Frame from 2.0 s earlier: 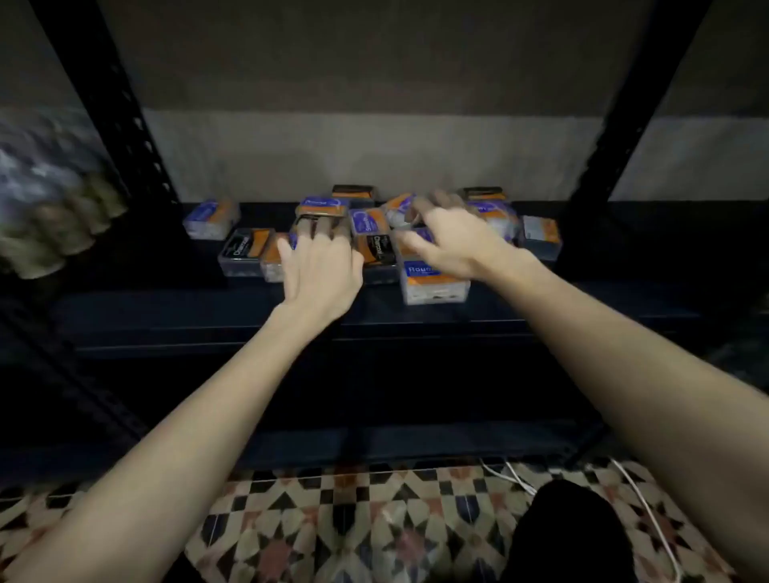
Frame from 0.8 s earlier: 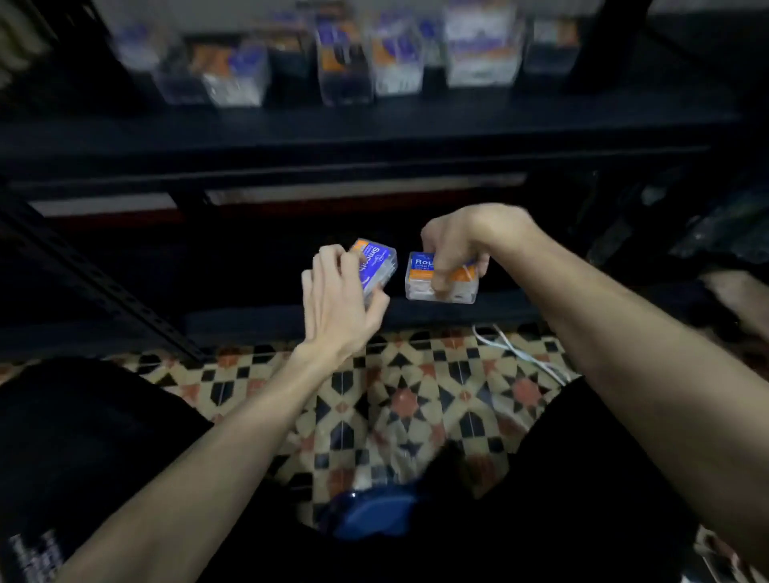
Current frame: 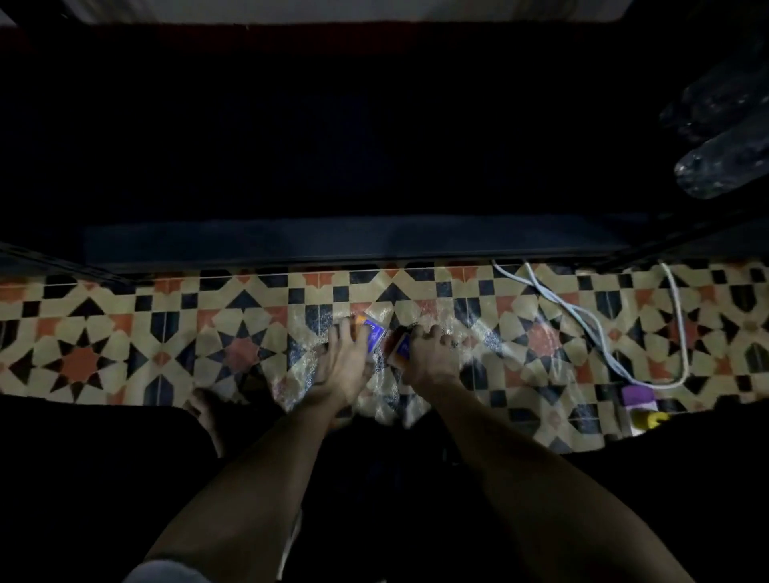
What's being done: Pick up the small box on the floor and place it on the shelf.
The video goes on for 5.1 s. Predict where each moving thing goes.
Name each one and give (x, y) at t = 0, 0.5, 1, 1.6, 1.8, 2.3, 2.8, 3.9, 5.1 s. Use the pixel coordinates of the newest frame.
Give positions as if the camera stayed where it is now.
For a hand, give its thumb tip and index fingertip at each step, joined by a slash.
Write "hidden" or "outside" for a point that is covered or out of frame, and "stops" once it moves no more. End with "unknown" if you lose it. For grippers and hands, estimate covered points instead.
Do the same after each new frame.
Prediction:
black Charcoal floss box: outside outside outside outside (596, 68) (466, 319) (450, 314) hidden (442, 319)
purple Smooth floss box: outside outside outside outside outside (512, 348) (471, 353) hidden hidden
purple Smooth floss box: outside outside outside outside outside hidden hidden outside (341, 320)
left hand: (363, 360)/(366, 333) (388, 273)/(382, 253) unknown

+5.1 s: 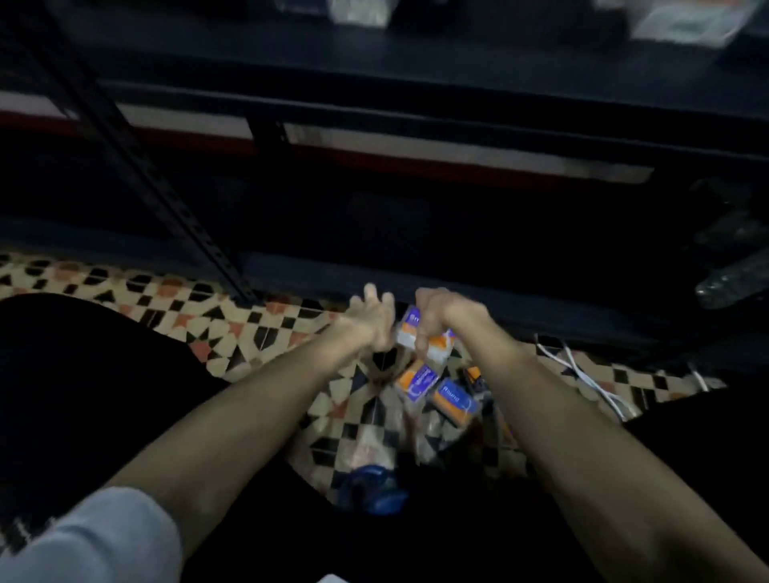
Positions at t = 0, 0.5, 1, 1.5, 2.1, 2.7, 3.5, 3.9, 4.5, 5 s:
purple Smooth floss box: hidden (372, 366) (368, 382) stops
purple Smooth floss box: (424, 334) (401, 382) (410, 387) stops
blue Round floss box: outside outside outside outside (372, 27) (437, 329) (462, 394) stops
black Charcoal floss box: outside outside outside outside (471, 18) (501, 338) (502, 412) stops
purple Smooth floss box: (687, 20) (687, 20) (687, 20) (687, 20) (687, 20) (687, 20) (687, 20) (687, 20) (724, 17) (659, 106)
dark floss box with grey label: outside outside outside outside outside outside outside outside outside (764, 128)
left hand: (386, 338)/(383, 309) (376, 394)/(372, 367) (406, 241)/(404, 232) outside (398, 44)/outside (439, 349)/(443, 315) (500, 361)/(489, 360) (666, 150)/(666, 150) (693, 51)/outside (634, 180)/(607, 113)
right hand: (418, 358)/(425, 326) (398, 401)/(407, 368) (419, 260)/(415, 251) outside (438, 35)/(469, 6) (487, 363)/(503, 333) (530, 350)/(531, 358) (706, 155)/(685, 174) outside outside/(748, 127)

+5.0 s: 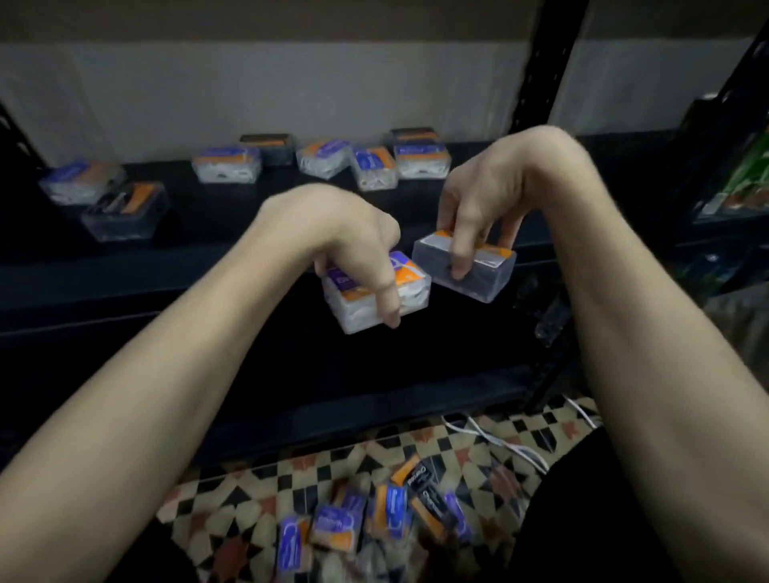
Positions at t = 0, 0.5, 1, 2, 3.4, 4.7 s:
purple Smooth floss box: (376, 291) (307, 494) (275, 525) (291, 562) stops
dark floss box with grey label: (465, 266) (371, 478) (314, 531) (285, 531) stops
black Charcoal floss box: (125, 210) (125, 210) (125, 210) (125, 210) (93, 243) (258, 532)
blue Round floss box: (227, 163) (227, 163) (227, 163) (227, 163) (178, 211) (299, 515)
left hand: (395, 326)/(364, 285) (336, 511)/(309, 493) (296, 531)/(267, 540) (196, 415)/(199, 411) (105, 254)/(42, 214) (273, 535)/(252, 551)
right hand: (467, 278)/(460, 264) (362, 499)/(375, 478) (305, 530)/(313, 524) (205, 440)/(212, 413) (168, 236)/(177, 200) (288, 527)/(307, 496)

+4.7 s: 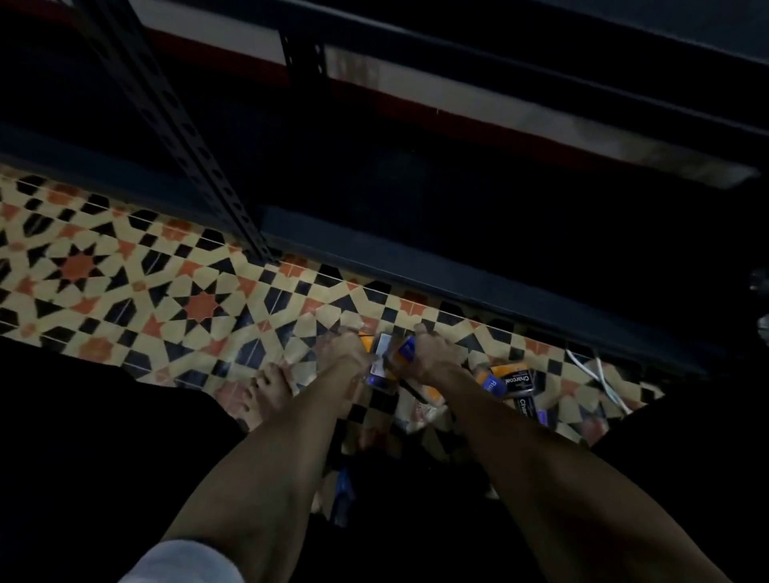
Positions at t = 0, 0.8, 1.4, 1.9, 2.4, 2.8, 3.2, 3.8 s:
blue Round floss box: (405, 353) (457, 398) stops
blue Round floss box: outside outside outside outside outside (533, 400) (503, 406) (549, 450)
blue Round floss box: outside outside outside outside outside (592, 424) (556, 431) (546, 436)
left hand: (374, 354)/(351, 355) (750, 5)/(693, 10) outside outside outside (554, 412)/(542, 351) (516, 406)/(508, 369) outside
right hand: (394, 358)/(416, 341) outside outside outside outside (561, 422)/(585, 418) (543, 399)/(555, 409) outside

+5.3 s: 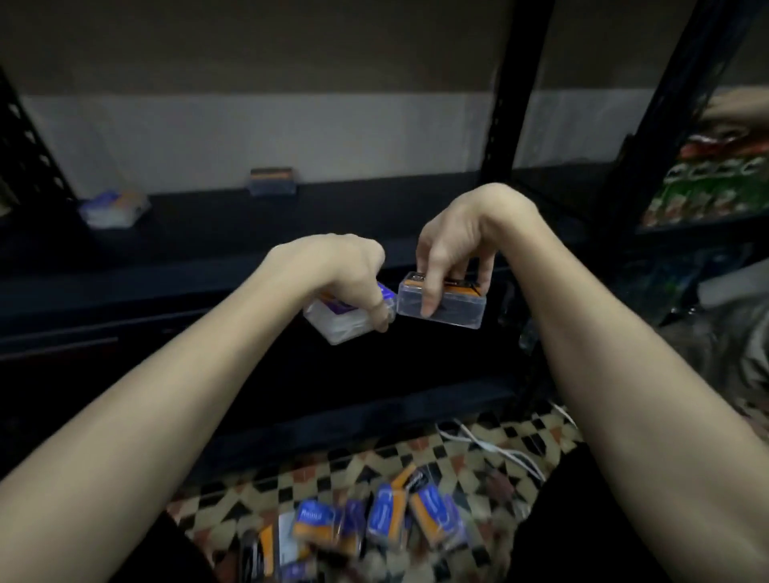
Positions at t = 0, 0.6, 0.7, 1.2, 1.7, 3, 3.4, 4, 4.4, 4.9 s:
purple Smooth floss box: (348, 313) (353, 485) (347, 500) (326, 519) (326, 519) (326, 519) (326, 519) (326, 519) (326, 519) (344, 504)
black Charcoal floss box: (442, 301) (377, 479) (378, 494) (377, 505) (377, 505) (377, 505) (377, 505) (377, 505) (377, 505) (371, 504)
blue Round floss box: (114, 209) (114, 209) (114, 209) (114, 209) hidden (160, 443) (246, 543) (268, 543) stops
black Charcoal floss box: (272, 181) (272, 181) (272, 181) (272, 181) hidden (255, 405) (291, 523) outside outside outside
left hand: (388, 330)/(357, 297) (357, 494)/(336, 466) (354, 513)/(329, 478) (290, 431)/(279, 415) (160, 213)/(136, 193) (197, 453)/(186, 430) (260, 502)/(237, 509) (254, 485)/(257, 494) (333, 466)/(321, 455) (352, 529)/(331, 475)
right hand: (434, 317)/(435, 303) (372, 512)/(383, 481) (367, 520)/(380, 489) (297, 402)/(304, 387) (232, 189)/(217, 169) (250, 422)/(260, 409) (270, 552)/(291, 519) (291, 495)/(301, 476) (347, 464)/(352, 433) (362, 523)/(377, 487)

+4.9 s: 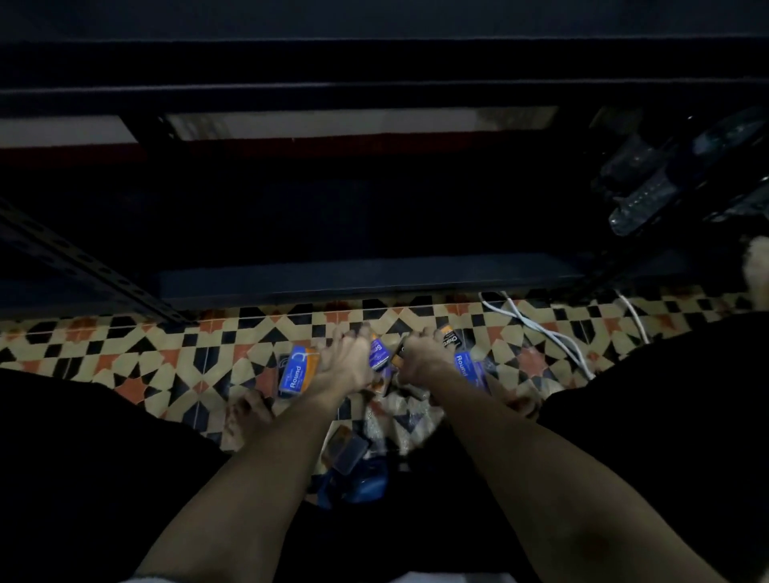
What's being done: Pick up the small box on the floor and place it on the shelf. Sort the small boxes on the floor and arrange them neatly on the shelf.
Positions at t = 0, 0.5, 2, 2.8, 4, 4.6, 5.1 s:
blue Round floss box: hidden (421, 370) (421, 370) (421, 370) (443, 174) outside outside
blue Round floss box: (467, 368) (467, 368) (467, 368) (467, 368) (574, 139) outside outside
purple Smooth floss box: (376, 355) (399, 299) outside outside stops
black Charcoal floss box: (404, 361) (448, 300) outside outside stops
left hand: (382, 377)/(366, 326) (408, 321)/(401, 279) outside (527, 262)/(504, 277) (435, 212)/(439, 168) outside outside
right hand: (392, 375)/(411, 345) (442, 326)/(452, 303) outside (519, 319)/(512, 308) (584, 192)/(548, 153) outside outside

